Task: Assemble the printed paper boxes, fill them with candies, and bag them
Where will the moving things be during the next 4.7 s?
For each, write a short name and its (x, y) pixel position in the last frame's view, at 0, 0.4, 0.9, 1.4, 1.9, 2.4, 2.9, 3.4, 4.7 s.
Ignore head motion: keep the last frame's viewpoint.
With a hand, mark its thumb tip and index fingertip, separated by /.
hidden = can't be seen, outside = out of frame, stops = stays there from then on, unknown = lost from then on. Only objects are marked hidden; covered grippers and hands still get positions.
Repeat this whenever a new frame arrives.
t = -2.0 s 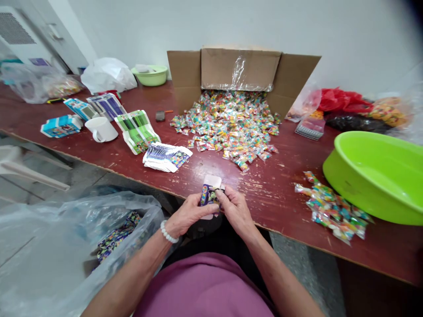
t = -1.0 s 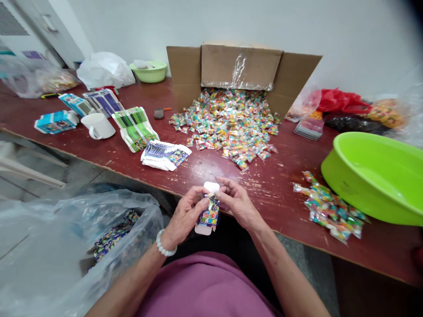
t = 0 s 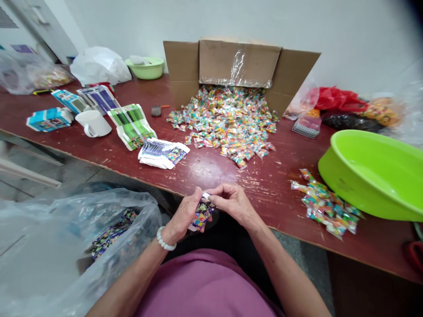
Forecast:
purple printed paper box: (202, 213) (200, 212) (198, 186) (196, 184) (207, 207) (209, 209) (205, 211) (203, 212) hidden
small clear candy packet: hidden (240, 162) (241, 163) (224, 182) (217, 194) hidden hidden hidden hidden
left hand: (201, 189)/(216, 194) (201, 189)/(212, 191) (202, 177)/(197, 172) (195, 178)/(187, 173) (208, 214)/(211, 203) (216, 212)/(218, 198) (209, 191)/(215, 195) (202, 188)/(213, 194) (130, 197)/(123, 188)
right hand: (208, 198)/(207, 200) (206, 203)/(200, 204) (240, 163)/(244, 163) (231, 185)/(231, 184) (222, 192)/(224, 189) (217, 197)/(210, 197) (210, 198)/(209, 195) (209, 199)/(208, 200) (217, 183)/(217, 176)

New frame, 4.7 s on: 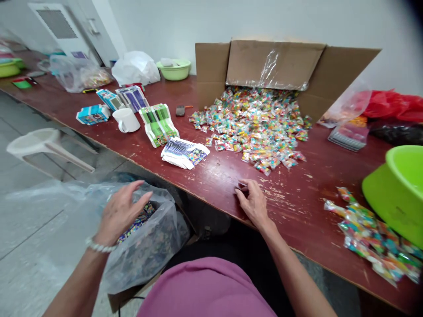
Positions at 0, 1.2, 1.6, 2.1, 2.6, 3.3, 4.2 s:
purple printed paper box: hidden (219, 219) (217, 212) (223, 203) (222, 214) (221, 218) (225, 211)
left hand: (153, 192)/(147, 182) (225, 236)/(237, 235) (232, 221)/(232, 217) (225, 206)/(211, 186) (224, 207)/(223, 197) (221, 194)/(233, 208) (226, 198)/(229, 196)
right hand: (237, 189)/(238, 182) (226, 199)/(222, 194) (226, 204)/(222, 194) (231, 195)/(239, 183) (232, 197)/(232, 196) (233, 202)/(231, 205) (243, 184)/(239, 189)

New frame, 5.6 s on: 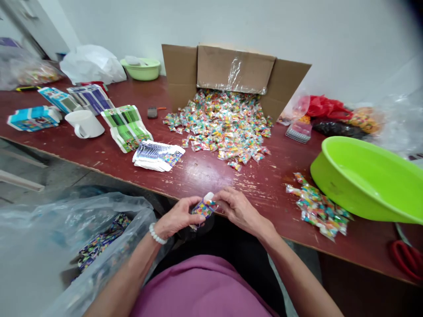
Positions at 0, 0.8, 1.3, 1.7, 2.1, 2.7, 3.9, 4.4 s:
purple printed paper box: (203, 210) (199, 216) (200, 220) (201, 217) (202, 220) (200, 219) hidden hidden
left hand: (209, 220)/(209, 209) (201, 193)/(212, 207) (203, 195)/(215, 200) (206, 196)/(212, 197) (209, 200)/(214, 198) (203, 195)/(212, 198) unknown
right hand: (218, 201)/(212, 204) (212, 199)/(207, 192) (205, 202)/(210, 206) (217, 198)/(210, 204) (208, 207)/(210, 208) (208, 211)/(203, 207) (213, 194)/(213, 188) (215, 194)/(211, 192)

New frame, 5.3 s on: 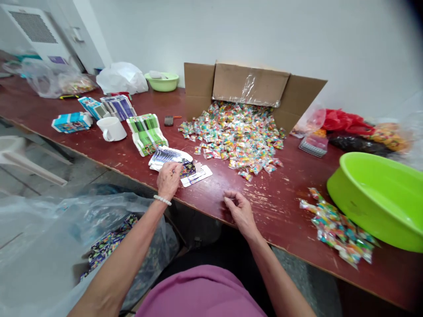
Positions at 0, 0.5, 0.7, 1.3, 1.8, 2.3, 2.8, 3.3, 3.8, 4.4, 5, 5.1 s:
purple printed paper box: (186, 168) (212, 226) (217, 224) (221, 225) (217, 229) (219, 229) (222, 231) (222, 230) (222, 224) (227, 222) stops
left hand: (182, 164)/(185, 168) (220, 236)/(226, 230) (226, 235)/(228, 235) (229, 220)/(230, 230) (231, 222)/(226, 236) (227, 216)/(228, 232) (232, 219)/(229, 235) (234, 224)/(232, 233) (234, 235)/(230, 239) (238, 232)/(233, 235) stops
right hand: (225, 198)/(224, 195) (219, 207)/(217, 207) (220, 210)/(217, 196) (228, 210)/(231, 197) (227, 219)/(229, 214) (227, 221)/(229, 213) (230, 222)/(233, 217) (234, 223)/(234, 219) (233, 223)/(231, 220) (236, 223)/(237, 217) stops

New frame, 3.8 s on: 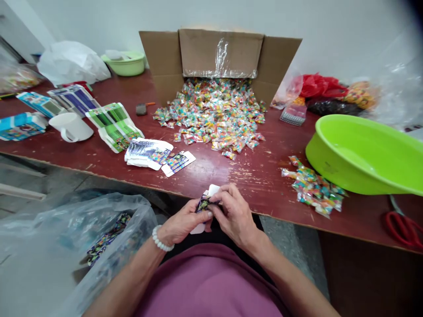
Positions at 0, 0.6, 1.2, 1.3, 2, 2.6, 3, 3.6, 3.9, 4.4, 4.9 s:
purple printed paper box: (204, 207) (208, 204) (209, 203) (209, 203) (211, 205) (216, 206) (216, 209) (217, 215) (216, 209) (216, 201) (211, 214)
left hand: (216, 215)/(214, 219) (219, 211)/(216, 215) (222, 210)/(219, 215) (222, 210)/(219, 214) (226, 222)/(222, 213) (233, 226)/(227, 212) (234, 221)/(225, 220) (232, 232)/(231, 220) (233, 219)/(227, 215) (221, 204)/(206, 184) (212, 199)/(210, 198)
right hand: (215, 203)/(212, 202) (218, 203)/(217, 197) (219, 201)/(220, 197) (219, 201)/(219, 195) (221, 202)/(218, 194) (222, 201)/(220, 199) (223, 207)/(223, 206) (226, 212)/(228, 215) (225, 207)/(227, 202) (227, 193)/(226, 188) (220, 195)/(219, 197)

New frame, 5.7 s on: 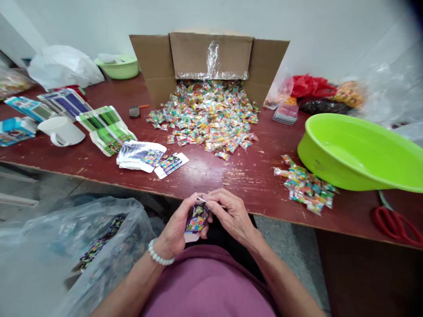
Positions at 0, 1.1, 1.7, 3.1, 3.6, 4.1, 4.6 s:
purple printed paper box: (197, 217) (198, 217) (193, 192) (187, 202) (188, 201) (193, 208) (198, 213)
small clear candy packet: (222, 155) (222, 155) (220, 149) (222, 173) (214, 187) (212, 201) hidden
left hand: (198, 195)/(210, 201) (199, 194)/(210, 193) (191, 175)/(200, 178) (196, 194)/(193, 191) (194, 194)/(190, 190) (197, 208)/(193, 198) (204, 207)/(209, 199)
right hand: (208, 204)/(204, 206) (204, 202)/(204, 205) (223, 159)/(218, 154) (226, 173)/(225, 172) (222, 188)/(220, 185) (216, 193)/(217, 194) (217, 197)/(215, 189)

